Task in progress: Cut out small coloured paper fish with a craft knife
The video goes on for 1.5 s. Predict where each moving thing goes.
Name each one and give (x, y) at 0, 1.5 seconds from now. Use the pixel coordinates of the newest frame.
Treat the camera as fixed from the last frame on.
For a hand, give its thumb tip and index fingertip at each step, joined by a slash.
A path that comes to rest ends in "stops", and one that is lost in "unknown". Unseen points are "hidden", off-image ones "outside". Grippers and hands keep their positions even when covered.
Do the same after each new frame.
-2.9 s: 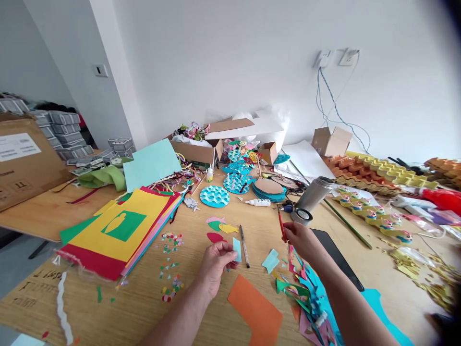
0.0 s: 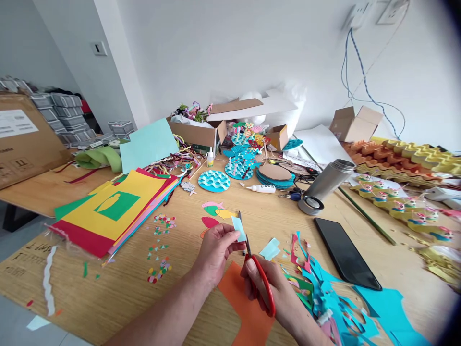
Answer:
red-handled scissors: (255, 268) (274, 259)
small light blue paper piece: (239, 230) (252, 245)
left hand: (244, 231)/(240, 233) (256, 249)/(249, 253)
right hand: (244, 257)/(245, 283) (252, 253)/(260, 266)

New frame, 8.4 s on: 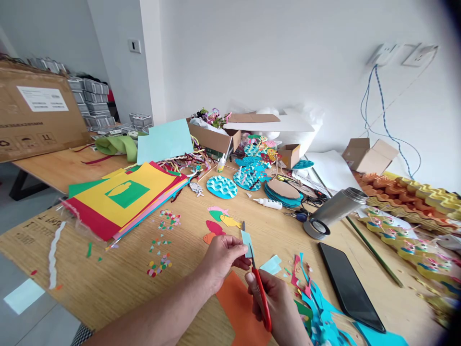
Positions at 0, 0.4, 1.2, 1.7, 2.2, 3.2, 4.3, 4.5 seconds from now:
small light blue paper piece: (247, 244) (246, 245) (247, 247) (247, 248) (247, 249) (248, 252) stops

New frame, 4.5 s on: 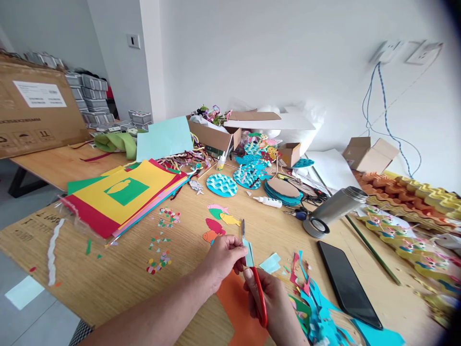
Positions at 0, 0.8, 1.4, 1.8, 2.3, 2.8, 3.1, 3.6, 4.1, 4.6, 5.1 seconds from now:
small light blue paper piece: (248, 253) (248, 253) (245, 247) (238, 238) (239, 239) (239, 238) stops
left hand: (250, 249)/(244, 255) (250, 251)/(245, 254) (247, 242)/(242, 245) (240, 229)/(237, 238) (244, 235)/(238, 239) (244, 236)/(239, 240) (248, 247)/(243, 243) (249, 247)/(243, 242) stops

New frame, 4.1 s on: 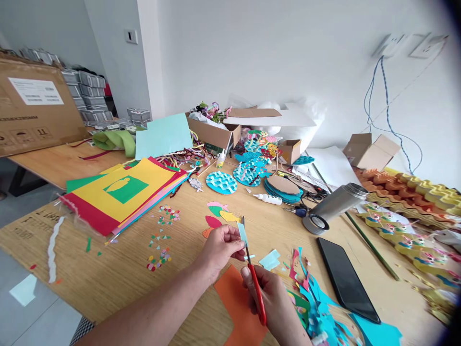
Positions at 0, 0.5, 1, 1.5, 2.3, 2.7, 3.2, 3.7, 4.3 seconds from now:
left hand: (249, 244)/(241, 237) (250, 243)/(241, 236) (248, 241)/(240, 237) (249, 243)/(241, 238) (248, 238)/(242, 243) stops

